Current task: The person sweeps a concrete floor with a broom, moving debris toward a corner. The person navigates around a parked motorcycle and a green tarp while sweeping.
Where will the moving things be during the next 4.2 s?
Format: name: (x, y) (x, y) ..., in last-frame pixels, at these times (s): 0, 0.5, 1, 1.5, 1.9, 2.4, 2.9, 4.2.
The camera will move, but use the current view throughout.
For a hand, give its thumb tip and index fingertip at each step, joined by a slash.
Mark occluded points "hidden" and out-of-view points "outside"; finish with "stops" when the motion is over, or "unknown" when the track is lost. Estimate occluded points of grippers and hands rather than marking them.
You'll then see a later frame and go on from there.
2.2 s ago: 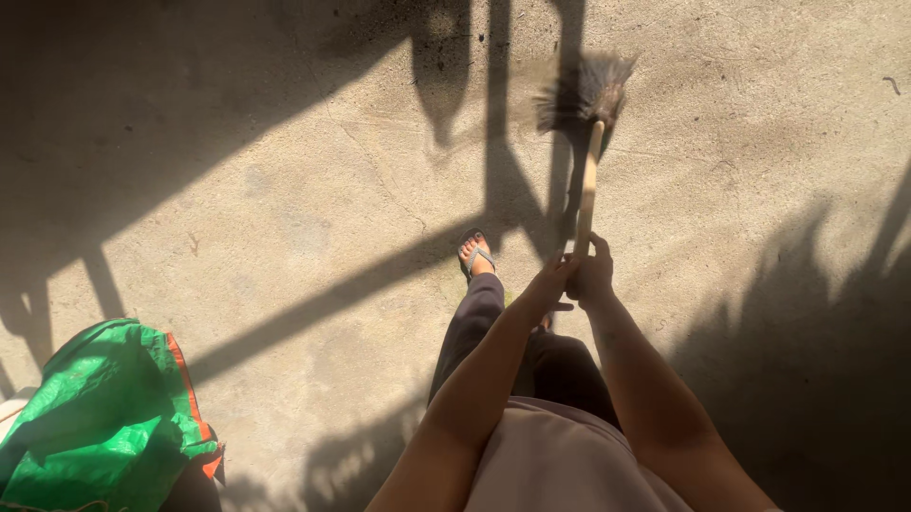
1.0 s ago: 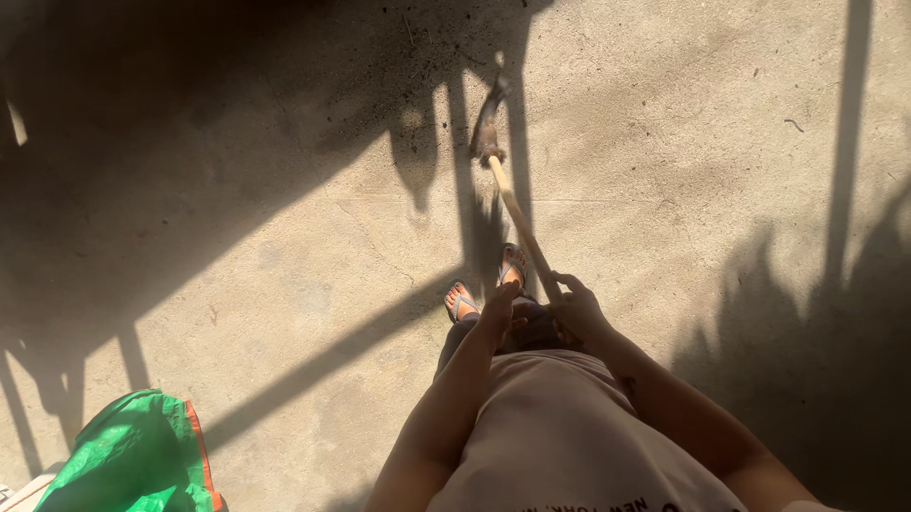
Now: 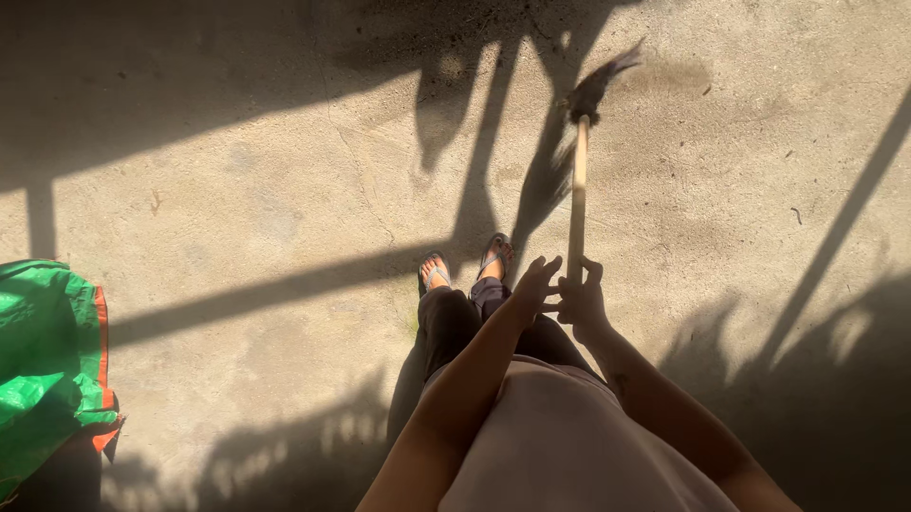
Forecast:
broom with wooden handle and dark bristles: (579, 168) (442, 185) (541, 134) (330, 168) (547, 97) (385, 141) (551, 83) outside
left hand: (558, 262)/(546, 260) (485, 244)/(487, 254) (507, 229)/(509, 241) (417, 226)/(423, 237) (538, 205)/(525, 210) (450, 228)/(441, 229) (526, 213)/(519, 214) (580, 123)/(563, 112)
right hand: (561, 280)/(577, 263) (477, 258)/(476, 248) (504, 234)/(517, 230) (407, 242)/(404, 238) (537, 193)/(553, 181) (440, 232)/(442, 231) (521, 189)/(542, 180) (581, 133)/(602, 119)

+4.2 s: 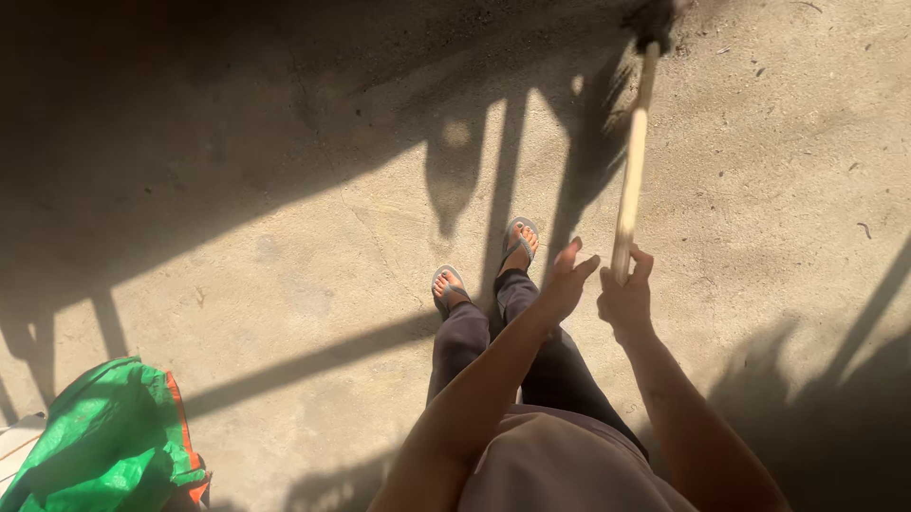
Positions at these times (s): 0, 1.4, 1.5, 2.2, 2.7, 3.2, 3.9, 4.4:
broom with wooden handle and dark bristles: (639, 121) (490, 258) (534, 242) (617, 173) (720, 143) (447, 194) (348, 131) (325, 92)
left hand: (600, 254)/(581, 232) (528, 309)/(521, 310) (556, 309)/(541, 297) (598, 274)/(596, 278) (607, 264)/(600, 258) (528, 258)/(529, 262) (367, 222)/(383, 222) (372, 210)/(379, 206)
right hand: (602, 271)/(625, 249) (539, 335)/(539, 308) (573, 321)/(572, 299) (606, 324)/(624, 297) (673, 226)/(692, 208) (531, 327)/(522, 299) (384, 213)/(397, 185) (387, 229)/(396, 205)

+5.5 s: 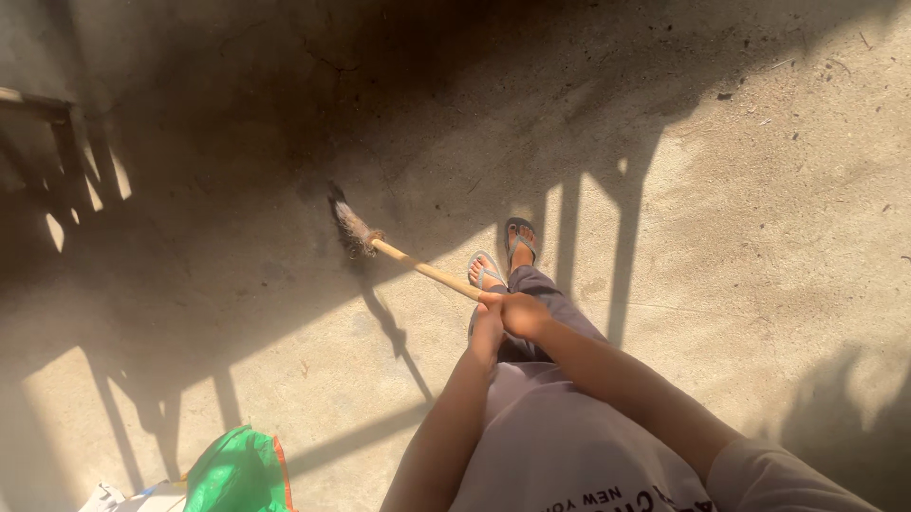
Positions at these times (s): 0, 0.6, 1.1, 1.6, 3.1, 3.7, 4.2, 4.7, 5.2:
broom with wooden handle and dark bristles: (408, 262) (601, 118) (326, 252) (497, 101) (279, 103) (387, 2) (162, 75) (209, 70) outside
left hand: (496, 295)/(504, 301) (507, 270)/(505, 268) (404, 276)/(409, 277) (408, 231)/(414, 230) (361, 162)/(359, 178) (354, 120)/(371, 130) (249, 129)/(252, 138) (287, 95)/(290, 111) outside
right hand: (491, 310)/(483, 298) (598, 230)/(613, 203) (413, 279)/(413, 278) (503, 183)/(516, 167) (362, 186)/(353, 163) (414, 87)/(425, 67) (226, 162)/(231, 136) (252, 95)/(250, 81) outside

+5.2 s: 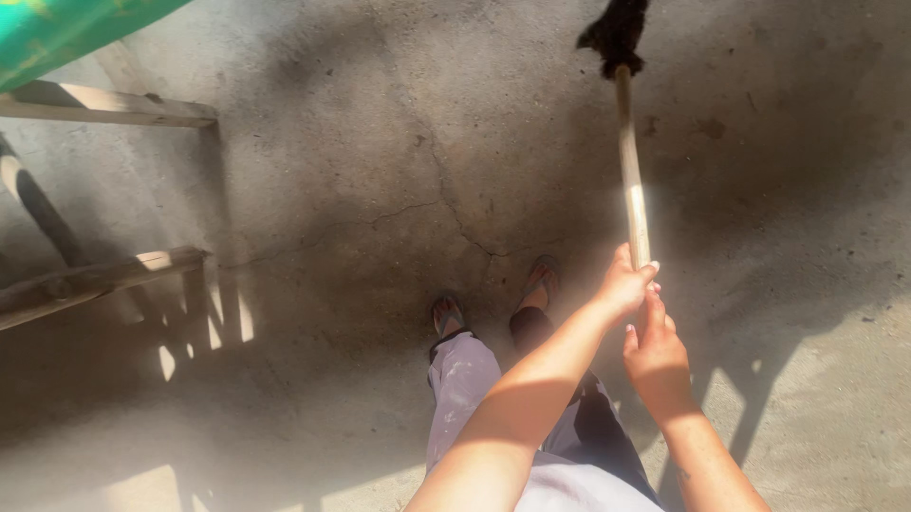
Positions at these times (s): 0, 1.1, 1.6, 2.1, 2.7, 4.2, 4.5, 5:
broom with wooden handle and dark bristles: (628, 142) (403, 26) (692, 67) (498, 42) (590, 9) (628, 121) (466, 167) (750, 253)
left hand: (652, 267)/(638, 251) (461, 52)/(458, 52) (654, 137)/(649, 143) (536, 98)/(532, 95) (597, 99)/(591, 90) (601, 179)/(583, 185) (463, 214)/(459, 223) (639, 278)/(633, 277)
right hand: (628, 327)/(650, 285) (482, 83)/(473, 68) (614, 161)/(635, 148) (532, 140)/(530, 122) (562, 153)/(577, 132) (578, 303)/(592, 288) (461, 273)/(473, 246) (684, 299)/(712, 294)

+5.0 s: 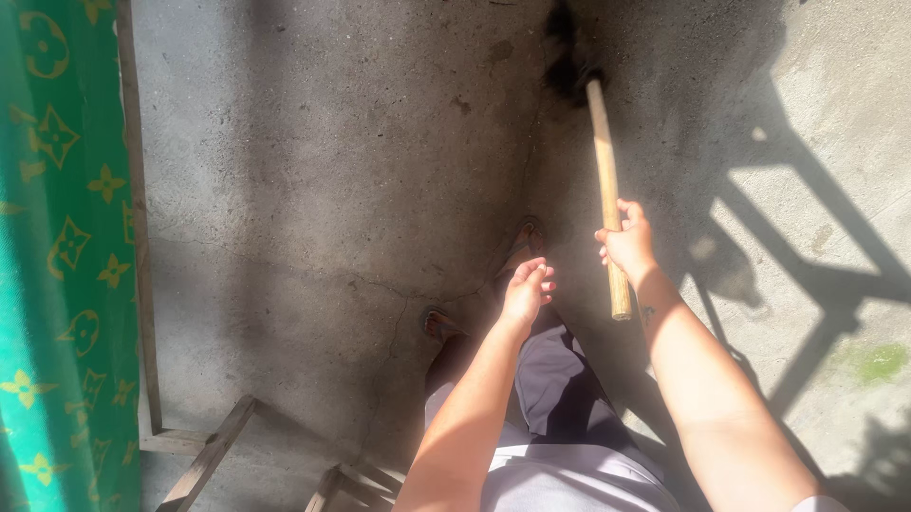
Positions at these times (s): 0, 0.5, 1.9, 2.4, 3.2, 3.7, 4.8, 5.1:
broom with wooden handle and dark bristles: (604, 149) (464, 240) (602, 143) (668, 66) (639, 74) outside outside outside
left hand: (542, 268)/(545, 260) (489, 265)/(496, 276) (588, 212)/(578, 220) (690, 131)/(669, 151) (657, 145)/(651, 157) (664, 99)/(654, 108) (573, 22)/(572, 35) (507, 50)/(503, 69)
right hand: (595, 236)/(616, 204) (528, 343)/(525, 299) (627, 216)/(631, 186) (733, 181)/(727, 143) (755, 174)/(731, 135) (743, 48)/(738, 19) outside (576, 45)/(574, 5)

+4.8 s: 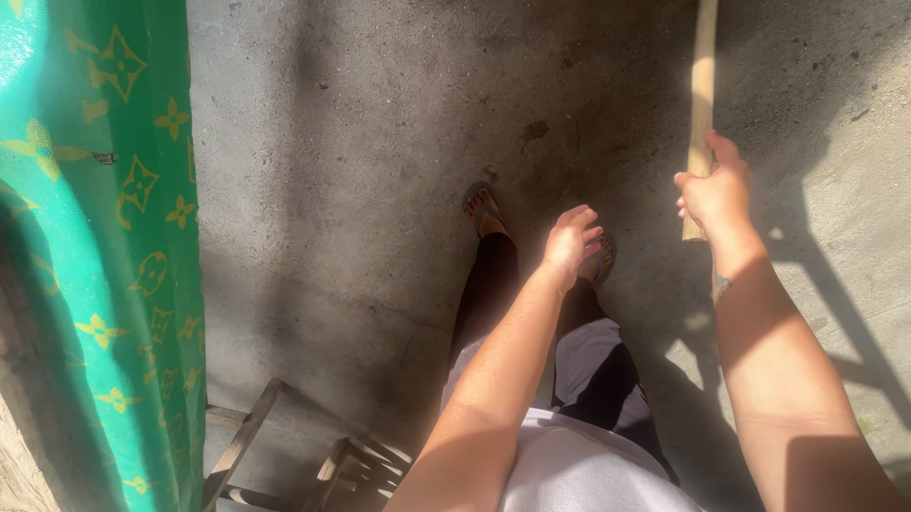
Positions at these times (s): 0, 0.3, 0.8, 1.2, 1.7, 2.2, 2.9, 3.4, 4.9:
broom with wooden handle and dark bristles: (703, 71) (515, 137) (431, 115) (610, 18) (554, 24) outside outside outside outside
left hand: (588, 214)/(588, 207) (524, 231)/(521, 227) (447, 233)/(455, 226) (486, 173)/(496, 169) (470, 146)/(470, 151) (588, 19)/(596, 27) outside (364, 2)/(373, 11) outside
right hand: (674, 180)/(703, 137) (574, 294)/(583, 241) (484, 205)/(493, 168) (588, 141)/(617, 98) (594, 124)/(598, 95) (667, 79)/(679, 30) outside (433, 3)/outside outside

